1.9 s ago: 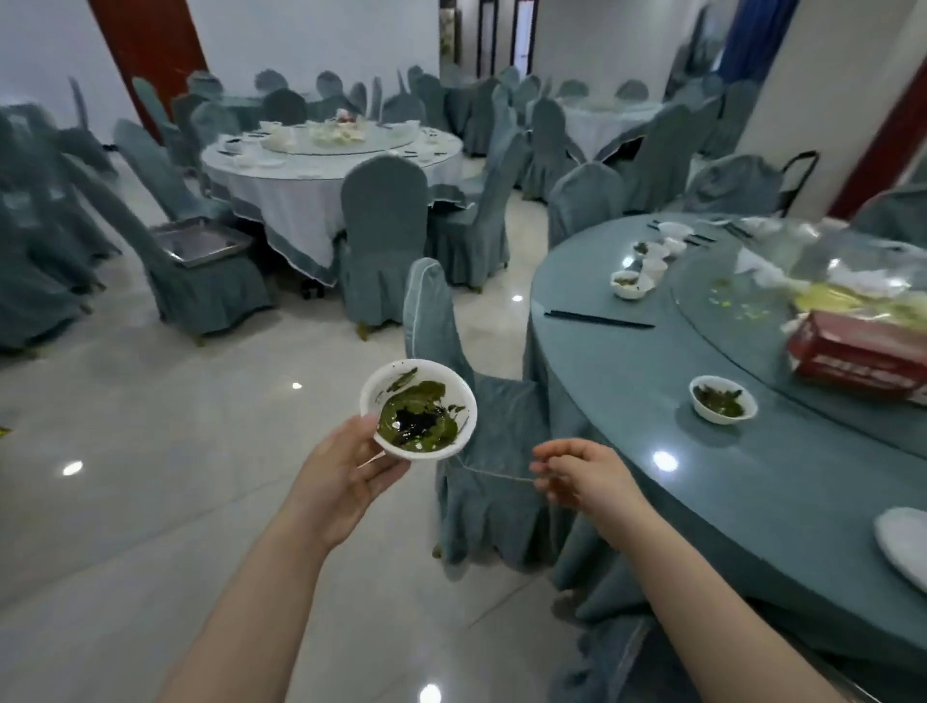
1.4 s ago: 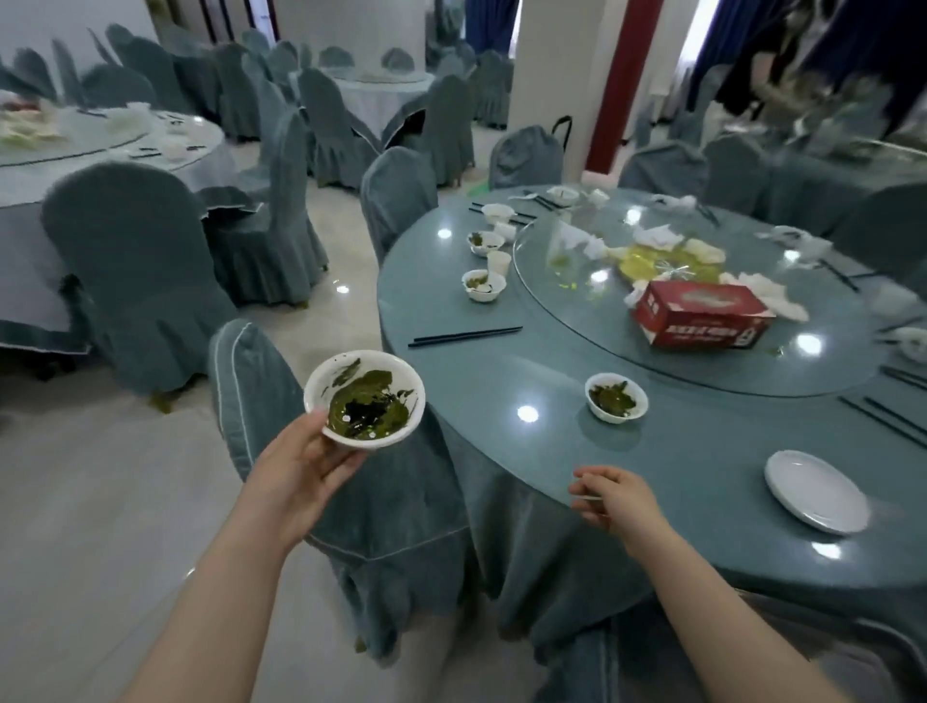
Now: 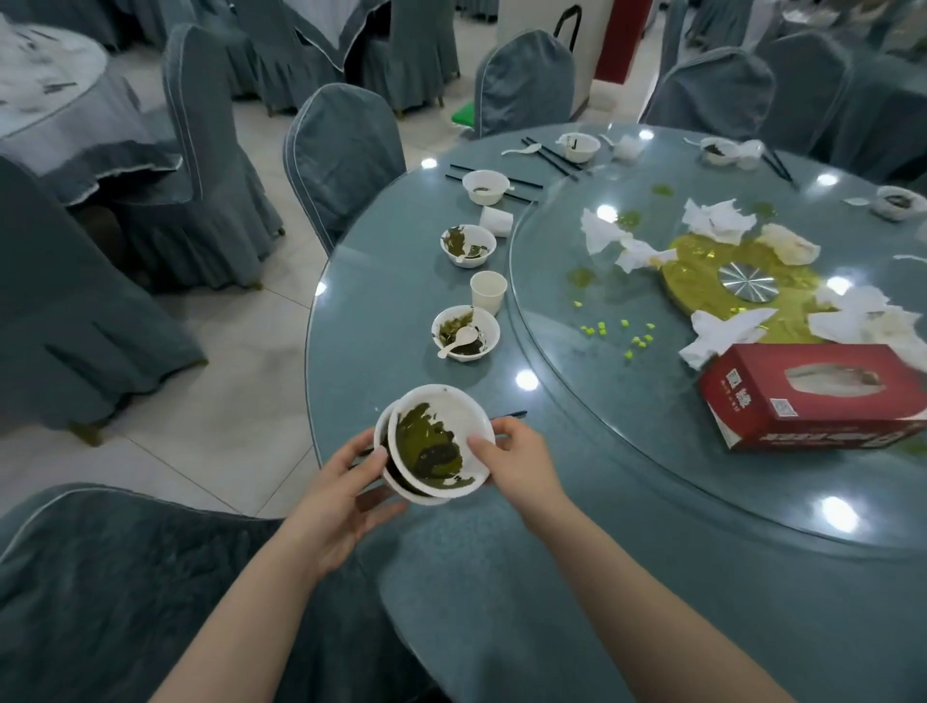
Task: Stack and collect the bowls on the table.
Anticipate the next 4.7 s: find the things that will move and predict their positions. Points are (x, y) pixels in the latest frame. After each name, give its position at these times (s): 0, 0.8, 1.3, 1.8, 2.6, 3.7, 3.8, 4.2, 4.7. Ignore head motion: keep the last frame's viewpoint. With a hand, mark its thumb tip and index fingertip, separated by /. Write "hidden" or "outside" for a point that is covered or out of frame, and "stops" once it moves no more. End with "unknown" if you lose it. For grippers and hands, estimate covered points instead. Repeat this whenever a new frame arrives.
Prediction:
white bowl with green leftovers: (440, 441) (362, 393) (333, 399) (306, 407) (107, 471) hidden hidden hidden hidden
white bowl with dark and green leftovers: (465, 333) (465, 333) (465, 333) (465, 332) (221, 372) outside outside outside (54, 208)
white ceramic spoon: (461, 339) (454, 341) (442, 374) (454, 406) stops
left hand: (388, 452)/(397, 434) (341, 412)/(338, 393) (312, 419)/(313, 404) (288, 431)/(289, 414) (67, 506)/(93, 472) outside outside outside outside/(12, 195)
right hand: (470, 435)/(476, 430) (454, 358)/(453, 342) (455, 397)/(437, 376) (470, 347)/(476, 361) (250, 381)/(248, 372) outside outside outside (122, 233)/(114, 226)

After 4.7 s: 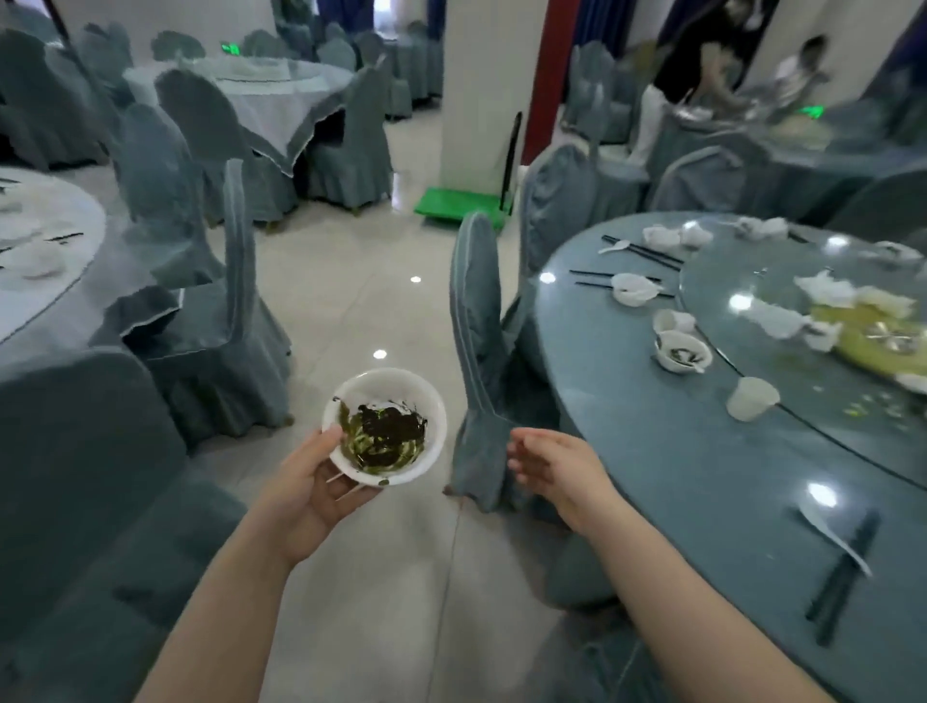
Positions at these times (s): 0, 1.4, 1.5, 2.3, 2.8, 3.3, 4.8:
white bowl with dark and green leftovers: (384, 426) (563, 237) (562, 228) (560, 215) (576, 221) (638, 262) (601, 242)
white spoon with green residue: hidden (669, 310) (659, 295) (628, 285) (640, 276) (737, 389) (805, 443)
white ceramic spoon: (637, 293) (637, 293) (637, 293) (631, 296) (641, 287) (738, 409) (803, 444)
left hand: (341, 431)/(362, 427) (541, 247)/(548, 254) (542, 238)/(549, 247) (539, 227)/(545, 235) (558, 232)/(564, 244) (621, 271)/(627, 287) (582, 249)/(587, 259)
right hand: (523, 442)/(510, 436) (686, 331)/(680, 332) (676, 313)/(673, 310) (637, 302)/(639, 296) (642, 299)/(647, 304) (741, 438)/(734, 439) (681, 358)/(686, 362)

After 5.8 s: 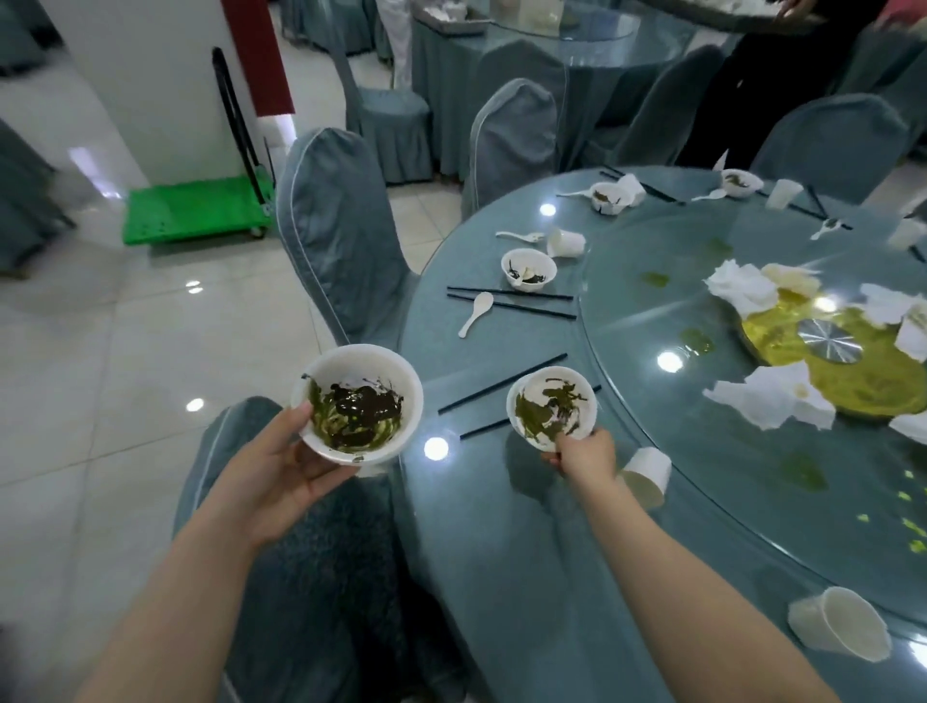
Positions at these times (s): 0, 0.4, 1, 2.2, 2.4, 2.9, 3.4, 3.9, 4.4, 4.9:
white bowl with dark and green leftovers: (358, 404) (190, 401) (11, 419) hidden hidden hidden hidden hidden hidden hidden
white bowl with green smears: (552, 407) (388, 360) (6, 395) (277, 168) (304, 162) (387, 154) (435, 164) (454, 169) (450, 169) (415, 135)
plain white bowl: (450, 381) (389, 357) hidden hidden hidden hidden hidden hidden hidden hidden
white bowl with dark scraps: (529, 270) (529, 270) (529, 270) (529, 270) (529, 270) (529, 270) (529, 270) (529, 270) (529, 270) (493, 191)
white ceramic spoon: (477, 312) (477, 312) (477, 312) (477, 312) (477, 312) (482, 303) (523, 264) (523, 247) (493, 291) (493, 291)
white ceramic spoon: hidden hidden hidden (521, 273) (521, 273) (521, 273) (520, 264) (520, 245) (488, 288) (488, 288)
left hand: (315, 410)/(338, 404) (124, 409)/(171, 398) outside (272, 181)/(289, 168) (299, 175)/(315, 163) (376, 166)/(389, 158) (421, 172)/(432, 167) (441, 179)/(449, 172) (437, 179)/(445, 172) (403, 145)/(411, 137)
right hand: (559, 439)/(570, 433) (409, 393)/(415, 379) (64, 392)/(87, 362) (331, 186)/(321, 196) (379, 217)/(381, 223) (465, 317)/(478, 317) (530, 268)/(529, 272) (524, 258)/(525, 253) (523, 275)/(531, 292) (492, 193)/(496, 190)

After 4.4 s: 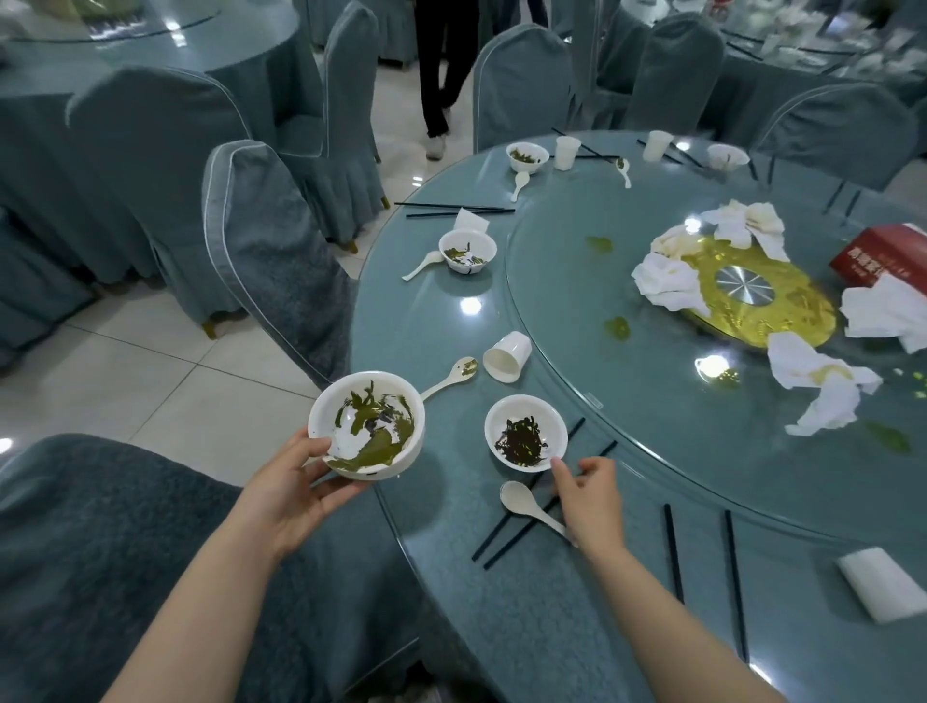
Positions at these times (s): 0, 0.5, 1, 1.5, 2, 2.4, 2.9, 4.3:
white bowl with green smears: (366, 425) (270, 427) outside hidden hidden hidden hidden hidden
white bowl with dark scraps: (524, 433) (436, 391) outside outside outside (27, 184) (185, 82) (332, 82)
white bowl with green sauce patch: (466, 251) (466, 251) (466, 251) (466, 251) (466, 251) (466, 251) (466, 251) (357, 68)
left hand: (340, 444)/(339, 422) (234, 452)/(232, 422) outside outside outside outside (146, 77)/(158, 69) (313, 70)/(328, 67)
right hand: (552, 460)/(573, 469) (462, 408)/(463, 399) outside/(0, 476) outside outside (69, 163)/(61, 177) (276, 160)/(278, 162) (347, 74)/(348, 80)

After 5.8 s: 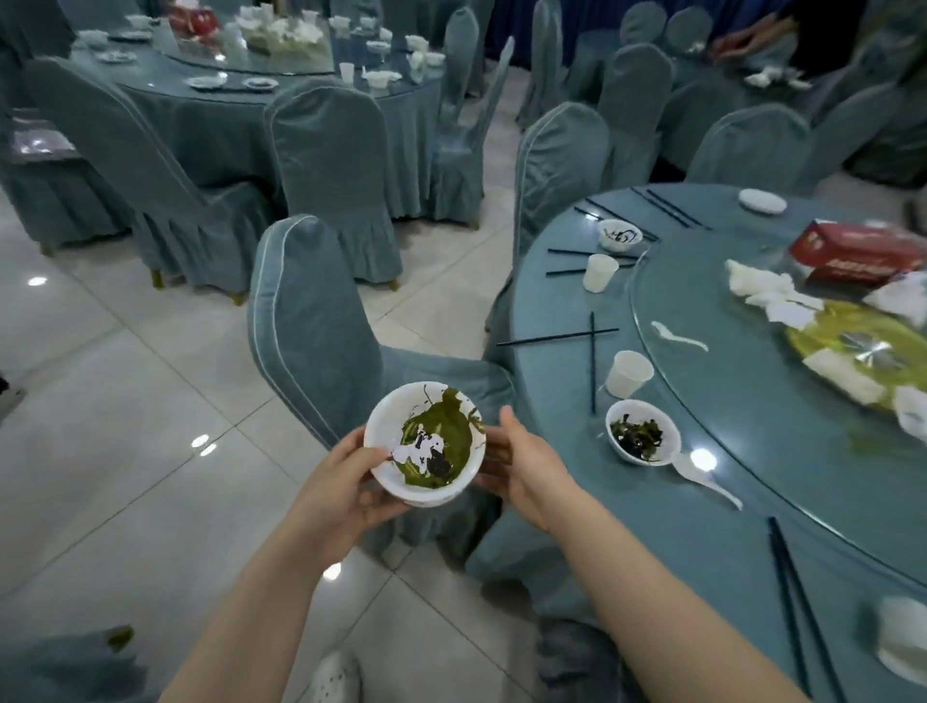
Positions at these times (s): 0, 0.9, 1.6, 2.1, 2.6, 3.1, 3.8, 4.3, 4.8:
white bowl with green sauce patch: (424, 442) (471, 314) (384, 253) (262, 205) hidden hidden hidden hidden hidden
white bowl with dark greens: (642, 433) (626, 420) (444, 230) (292, 192) (303, 161) (347, 142) (455, 137) (539, 145) (595, 154)
left hand: (393, 451)/(393, 430) (447, 313)/(452, 309) (362, 244)/(374, 242) (253, 186)/(267, 183) (270, 141)/(283, 143) (322, 115)/(334, 120) (441, 118)/(454, 115) (526, 134)/(542, 130) (584, 143)/(599, 141)
right hand: (502, 408)/(464, 434) (637, 441)/(634, 444) (454, 241)/(456, 244) (303, 188)/(307, 191) (309, 155)/(319, 155) (354, 148)/(356, 142) (459, 134)/(459, 137) (556, 169)/(553, 174) (601, 234)/(598, 244)

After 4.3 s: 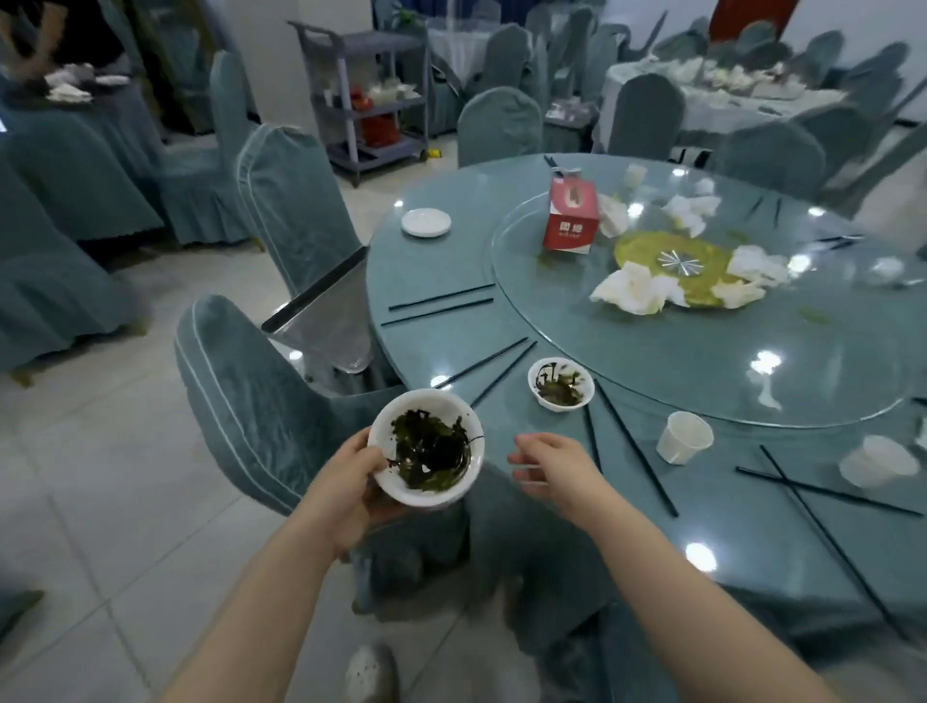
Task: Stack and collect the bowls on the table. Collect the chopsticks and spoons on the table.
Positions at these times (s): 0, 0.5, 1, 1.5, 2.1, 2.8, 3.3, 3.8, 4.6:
white bowl with dark greens: (426, 448) (405, 347) (457, 304) hidden hidden hidden hidden hidden hidden
white bowl with brown streaks: (561, 384) (561, 383) (510, 281) (484, 283) (467, 260) (435, 230) stops
pair of black chopsticks: (439, 303) (439, 303) (439, 303) (439, 303) (439, 303) (439, 303) (452, 299) (479, 340) (511, 360)
pair of black chopsticks: (492, 368) (492, 368) (492, 368) (492, 368) (492, 368) (492, 368) (492, 368) (492, 368) (516, 358)
left hand: (388, 469)/(397, 429) (375, 356)/(387, 332) (434, 308)/(438, 295) (460, 285)/(464, 278) (450, 253)/(456, 256) (411, 229)/(419, 234) (444, 316)/(440, 301) (480, 356)/(464, 349) (483, 377)/(484, 377)
right hand: (521, 437)/(514, 445) (565, 407)/(564, 416) (530, 298)/(530, 291) (504, 277)/(506, 281) (479, 250)/(479, 261) (457, 227)/(457, 237) (495, 274)/(491, 270) (566, 345)/(561, 339) (591, 423)/(609, 413)

